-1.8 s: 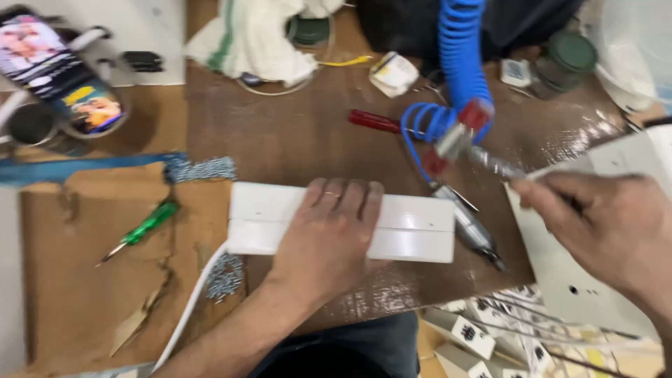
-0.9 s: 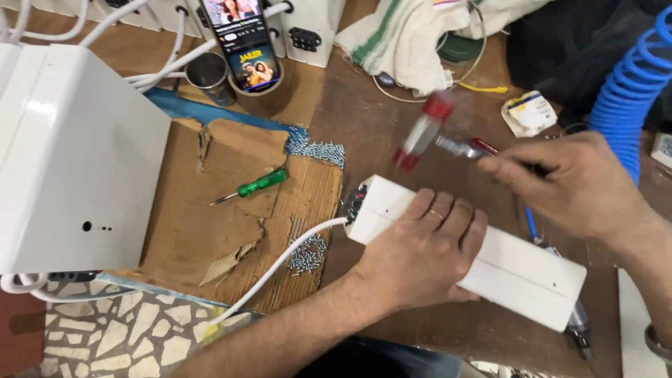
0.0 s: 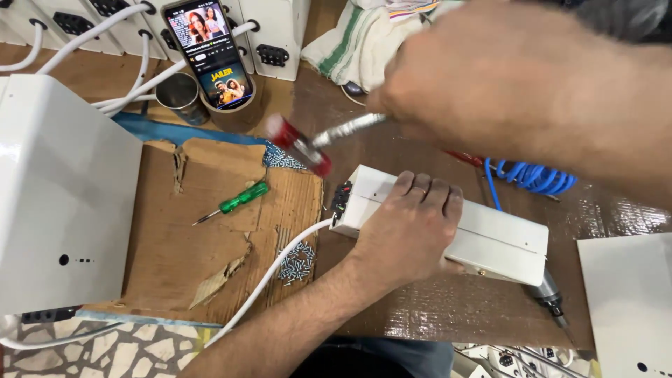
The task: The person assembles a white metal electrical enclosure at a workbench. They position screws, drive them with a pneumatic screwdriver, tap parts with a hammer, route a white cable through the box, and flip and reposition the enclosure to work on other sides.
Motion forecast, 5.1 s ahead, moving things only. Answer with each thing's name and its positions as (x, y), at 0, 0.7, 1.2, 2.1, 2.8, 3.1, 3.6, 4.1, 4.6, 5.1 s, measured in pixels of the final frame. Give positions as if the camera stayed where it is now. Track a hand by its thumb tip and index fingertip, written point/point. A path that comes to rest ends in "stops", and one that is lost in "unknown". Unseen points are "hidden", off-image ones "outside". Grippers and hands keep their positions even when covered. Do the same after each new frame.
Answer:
red-headed hammer with black grip: (352, 128) outside (645, 309) (644, 272) (561, 273) stops
silver pneumatic screwdriver with blue coiled hose: (544, 289) (544, 289) (544, 289) (544, 289) (566, 355) (572, 365) (566, 363) (568, 363) (581, 344) (587, 329)
left hand: (461, 274)/(445, 196) (451, 272)/(446, 190) (456, 275)/(447, 196) (457, 275)/(451, 194) (289, 258)/(291, 248) (303, 280)/(295, 272) (299, 278)/(282, 281) (296, 275)/(293, 268) (288, 269)/(285, 274) (302, 273)/(292, 269)
right hand: (434, 125)/(415, 120) (631, 261)/(601, 275) (539, 312)/(510, 309) (521, 273)/(553, 255) (598, 294)/(597, 291) (587, 294)/(602, 326) (589, 311)/(591, 345) (610, 338)/(603, 371) (608, 337)/(577, 320) (609, 323)/(579, 302)

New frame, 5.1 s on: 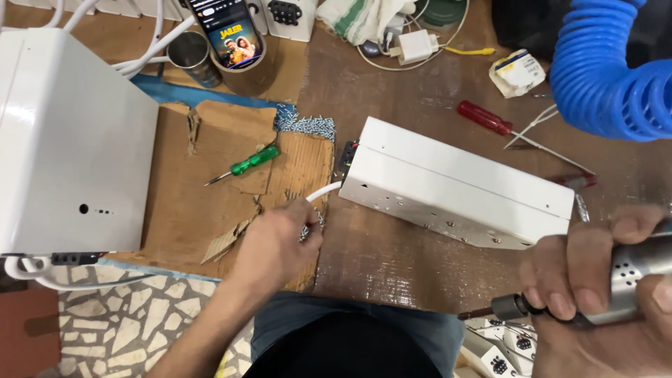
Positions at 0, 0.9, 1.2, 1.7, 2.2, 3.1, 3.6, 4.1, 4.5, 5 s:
silver pneumatic screwdriver with blue coiled hose: (625, 283) (566, 247) (541, 232) (522, 144) (481, 12) (458, 2) outside outside (570, 62) (539, 88)
small silver screw: hidden (402, 252) (403, 245) (390, 195) (376, 138) (379, 138) (381, 137) (386, 140) hidden hidden
left hand: (318, 231)/(308, 227) (385, 258)/(396, 246) (388, 253)/(396, 240) (395, 205)/(392, 168) (389, 149)/(348, 91) (390, 146)/(344, 89) (393, 144)/(353, 91) (385, 141)/(372, 105) (395, 135)/(384, 104) (324, 96)/(311, 73)
right hand: (652, 285)/(618, 265) (610, 235)/(594, 202) (582, 229)/(580, 199) (533, 120)/(567, 50) (432, 25)/outside (402, 64)/(421, 31) (400, 54)/(421, 8) (482, 23)/(469, 1) (566, 55)/(534, 48) (533, 62)/(507, 70)

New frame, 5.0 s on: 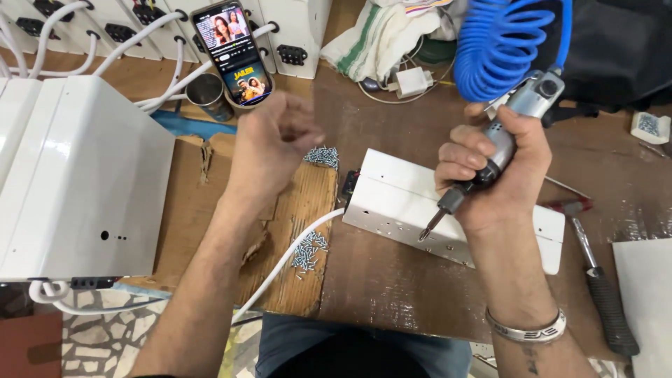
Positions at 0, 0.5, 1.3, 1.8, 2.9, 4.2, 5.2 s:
silver pneumatic screwdriver with blue coiled hose: (509, 136) (505, 139) (498, 147) (500, 147) (531, 203) (448, 78) (444, 90)
small silver screw: hidden hidden hidden hidden (387, 247) (387, 180) (385, 177)
left hand: (323, 135)/(311, 116) (305, 160)/(306, 148) (312, 254)/(315, 252) (339, 256)/(339, 248) (375, 264)/(370, 243) (371, 174)/(338, 133) (371, 177)/(337, 140)
right hand: (506, 110)/(484, 116) (513, 105)/(489, 117) (513, 111)/(488, 129) (510, 113)/(486, 131) (501, 193)/(484, 177) (380, 104)/(392, 67) (368, 122)/(376, 87)

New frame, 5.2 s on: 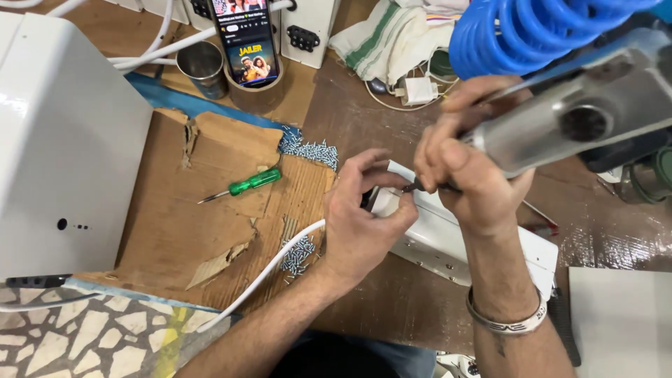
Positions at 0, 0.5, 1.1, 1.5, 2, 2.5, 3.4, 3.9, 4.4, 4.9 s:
silver pneumatic screwdriver with blue coiled hose: (546, 131) (534, 115) (552, 124) (573, 128) (587, 295) (608, 348) outside outside outside outside
small silver screw: hidden hidden hidden hidden hidden hidden (530, 362) (532, 356) (557, 314) (583, 271)
left hand: (409, 197)/(380, 153) (410, 197)/(381, 153) (414, 205)/(383, 158) (337, 197)/(330, 164) (325, 273)/(329, 261) (324, 273)/(325, 263) (522, 372)/(527, 361) (529, 367)/(537, 336) (569, 333)/(603, 302) (565, 292)/(604, 230)
right hand: (448, 149)/(455, 110) (434, 141)/(448, 106) (450, 148)/(452, 110) (512, 130)/(520, 88) (626, 303)/(622, 298) (646, 354)/(639, 366) outside outside outside outside

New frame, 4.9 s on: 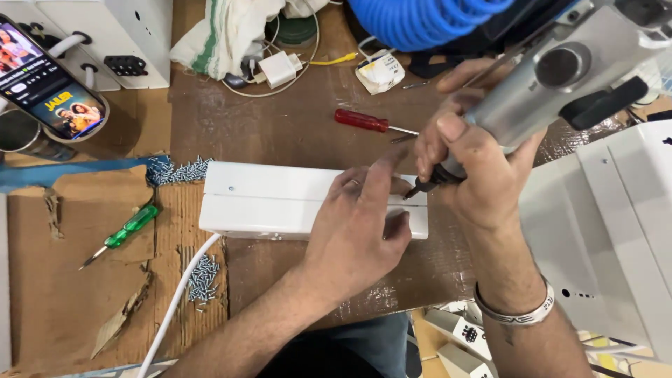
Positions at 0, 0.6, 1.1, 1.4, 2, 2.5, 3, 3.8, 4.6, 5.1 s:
silver pneumatic screwdriver with blue coiled hose: (530, 100) hidden (497, 130) (496, 130) (472, 117) hidden hidden hidden hidden hidden
left hand: (402, 223)/(397, 150) (404, 211)/(399, 151) (403, 209)/(398, 151) (395, 209)/(398, 148) (384, 202)/(393, 142) (388, 211)/(398, 146) (385, 208)/(399, 151) (387, 209)/(395, 150) (390, 207)/(391, 152) (390, 214)/(404, 158)
right hand: (451, 124)/(462, 86) (431, 158)/(443, 125) (425, 159)/(436, 121) (432, 161)/(445, 126) (432, 161)/(445, 130) (513, 152)/(533, 114) (473, 149)/(496, 111) (461, 146)/(477, 109) (437, 176)/(424, 119) (485, 161)/(494, 122)

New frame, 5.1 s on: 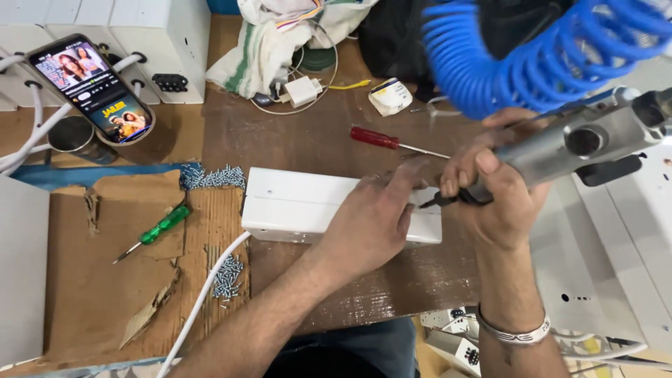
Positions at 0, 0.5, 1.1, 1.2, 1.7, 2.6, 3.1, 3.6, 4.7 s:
white metal enclosure with cable: (341, 207) (341, 207) (350, 211) (353, 211) (357, 256) (347, 232) (337, 232) (337, 232) (348, 228)
red-headed hammer with black grip: hidden (468, 223) (468, 223) (468, 223) (468, 223) (468, 223) (468, 223) (482, 222) (134, 296)
silver pneumatic screwdriver with blue coiled hose: (551, 152) (560, 180) (445, 238) (446, 242) (447, 248) stops
left hand: (404, 211)/(418, 160) (404, 217)/(419, 172) (265, 207)/(231, 182) (265, 208)/(236, 198) (264, 282)/(243, 228) (255, 266)/(236, 224) (207, 296)/(196, 262) (222, 276)/(217, 251) (179, 319)/(198, 318)
right hand: (487, 158)/(495, 129) (515, 182)/(526, 177) (440, 243)/(462, 221) (438, 241)/(457, 223) (444, 250)/(417, 256) (393, 274)/(409, 233) (463, 227)/(455, 209) (469, 232)/(483, 221) (237, 264)/(246, 178)

